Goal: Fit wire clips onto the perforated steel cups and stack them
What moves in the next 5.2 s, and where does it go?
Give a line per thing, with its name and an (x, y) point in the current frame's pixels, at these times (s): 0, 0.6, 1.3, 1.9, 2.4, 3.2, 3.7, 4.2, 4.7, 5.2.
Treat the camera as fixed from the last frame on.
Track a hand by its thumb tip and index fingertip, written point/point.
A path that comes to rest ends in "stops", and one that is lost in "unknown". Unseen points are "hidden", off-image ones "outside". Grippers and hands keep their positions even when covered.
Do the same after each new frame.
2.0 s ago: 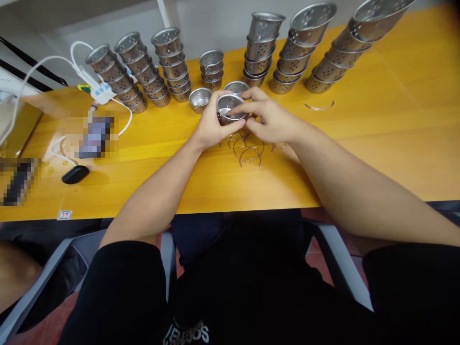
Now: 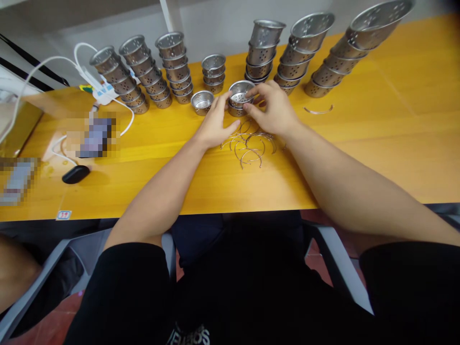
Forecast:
perforated steel cup: (202, 103) (202, 103) (200, 103) (200, 99) (206, 106) (230, 112) (228, 108) (227, 107) (229, 110) (233, 112)
curved wire clip: hidden hidden hidden hidden hidden (253, 141) (252, 117) (251, 110) (246, 107) (245, 101)
left hand: (236, 123)/(234, 92) (227, 106)/(220, 79) (211, 103)/(196, 84) (206, 113)/(198, 95) (214, 116)/(202, 94) (237, 126)/(229, 93) (243, 121)/(229, 96) (240, 118)/(228, 93) (241, 122)/(230, 95) (244, 123)/(234, 96)
right hand: (236, 108)/(241, 100) (236, 110)/(240, 96) (237, 106)/(243, 101) (228, 119)/(232, 93) (237, 110)/(236, 112) (262, 136)/(260, 137) (259, 129)/(256, 124) (242, 115)/(251, 107) (239, 100)/(239, 103) (237, 100)/(238, 96)

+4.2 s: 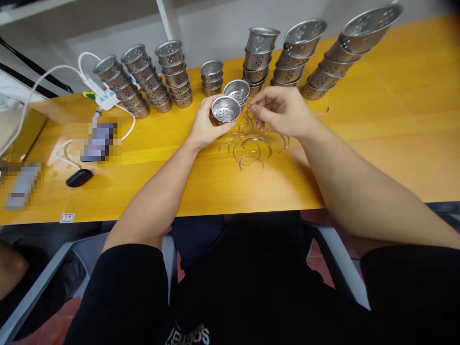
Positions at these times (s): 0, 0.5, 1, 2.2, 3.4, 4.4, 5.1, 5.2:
perforated steel cup: (225, 111) (227, 114) (232, 115) stops
curved wire clip: (249, 114) (243, 111) (242, 105) (243, 110) (241, 114) (236, 123) stops
left hand: (238, 121)/(226, 97) (239, 125)/(228, 99) (242, 126)/(232, 100) (236, 134)/(236, 106) (239, 130)/(239, 105) (243, 135)/(240, 110) (245, 135)/(239, 109) (244, 132)/(237, 107)
right hand: (240, 118)/(248, 111) (236, 104)/(237, 107) (234, 105)/(236, 101) (235, 112)/(240, 113) (233, 114)/(238, 111) (237, 123)/(247, 117) (229, 127)/(243, 120) (230, 120)/(240, 114)

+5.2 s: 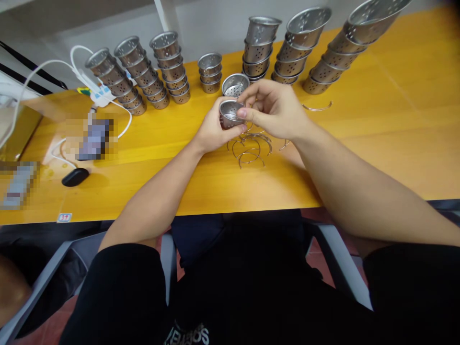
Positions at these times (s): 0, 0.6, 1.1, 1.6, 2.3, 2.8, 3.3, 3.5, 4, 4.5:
perforated steel cup: (235, 85) (235, 85) (235, 85) (235, 85) (235, 85) (225, 102) (227, 105) (227, 105) (228, 106) (229, 100)
perforated steel cup: (231, 113) (226, 111) (228, 111) (239, 89) (238, 81) (234, 90) (231, 90) (231, 90) (232, 90) (236, 73)
left hand: (244, 128)/(236, 103) (236, 125)/(230, 100) (234, 127)/(228, 98) (232, 119)/(223, 91) (231, 118)/(219, 84) (231, 111)/(227, 83) (232, 112)/(226, 89) (232, 109)/(227, 84) (232, 109)/(227, 88) (227, 105)/(214, 85)
right hand: (228, 116)/(239, 109) (233, 127)/(229, 118) (229, 129)/(230, 119) (240, 108)/(245, 101) (240, 93)/(239, 90) (228, 114)/(232, 94) (228, 108)/(231, 90) (227, 107)/(229, 92) (226, 112)/(229, 99) (231, 102)/(231, 96)

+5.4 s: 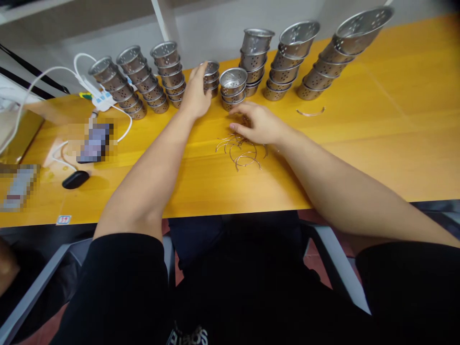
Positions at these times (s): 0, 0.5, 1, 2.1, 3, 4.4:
perforated steel cup: (211, 70) (206, 89) (169, 116) (157, 111) (184, 117) (212, 112)
perforated steel cup: (212, 83) (209, 101) (175, 128) (163, 122) hidden (182, 124)
perforated steel cup: (213, 93) (209, 111) (177, 135) (167, 130) (152, 121) (152, 121)
curved wire clip: hidden hidden hidden hidden (239, 130) (245, 113)
left hand: (207, 96)/(214, 66) (214, 110)/(203, 98) (186, 126)/(166, 104) (172, 125)/(150, 106) (201, 128)/(184, 105) (232, 124)/(214, 103)
right hand: (225, 129)/(223, 116) (227, 129)/(225, 119) (242, 120)/(240, 113) (230, 144)/(227, 135) (237, 133)/(239, 130) (236, 102)/(245, 106)

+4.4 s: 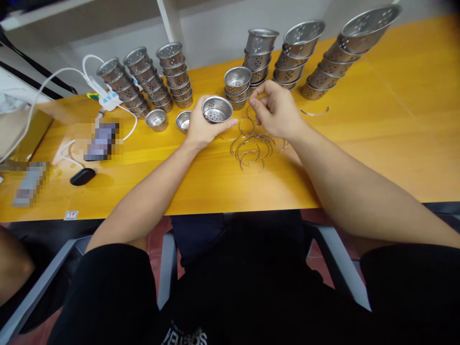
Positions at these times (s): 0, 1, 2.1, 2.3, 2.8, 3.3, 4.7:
perforated steel cup: (216, 111) (239, 119) (240, 119) (239, 119) (233, 119) (234, 117) (231, 114)
curved wire clip: (249, 112) (242, 113) (241, 116) (241, 116) (235, 119) stops
left hand: (236, 124)/(217, 103) (252, 139)/(238, 106) (254, 137)/(241, 106) (253, 137)/(240, 107) (244, 134)/(237, 109) (246, 131)/(237, 109) (245, 125)/(234, 100)
right hand: (239, 101)/(249, 105) (232, 107)/(245, 110) (231, 112)/(243, 111) (230, 110)/(242, 109) (237, 118)/(245, 113) (232, 121)/(245, 115) (232, 125)/(230, 114)

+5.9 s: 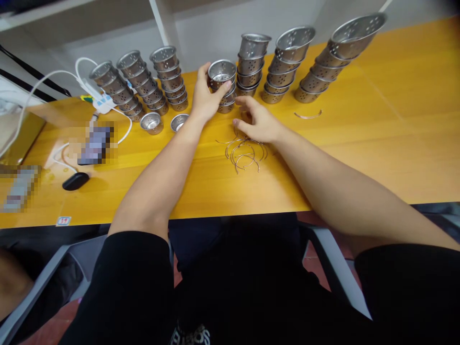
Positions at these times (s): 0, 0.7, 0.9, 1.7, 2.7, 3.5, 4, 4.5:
perforated steel cup: (179, 124) (183, 123) (183, 123) (208, 121) (212, 123) (204, 117) stops
curved wire clip: hidden hidden hidden (243, 117) (242, 117) (252, 103) (249, 114) (254, 111)
left hand: (221, 88)/(212, 64) (204, 112)/(192, 84) (193, 132)/(178, 107) (219, 136)/(208, 110) (223, 138)/(213, 113) (218, 129)/(206, 103) (224, 130)/(208, 105) (220, 130)/(206, 102)
right hand: (227, 125)/(227, 104) (233, 123)/(230, 108) (243, 123)/(238, 114) (255, 131)/(245, 129) (243, 124)/(238, 123) (243, 103)/(245, 102) (240, 113)/(240, 108) (241, 94)/(246, 101)

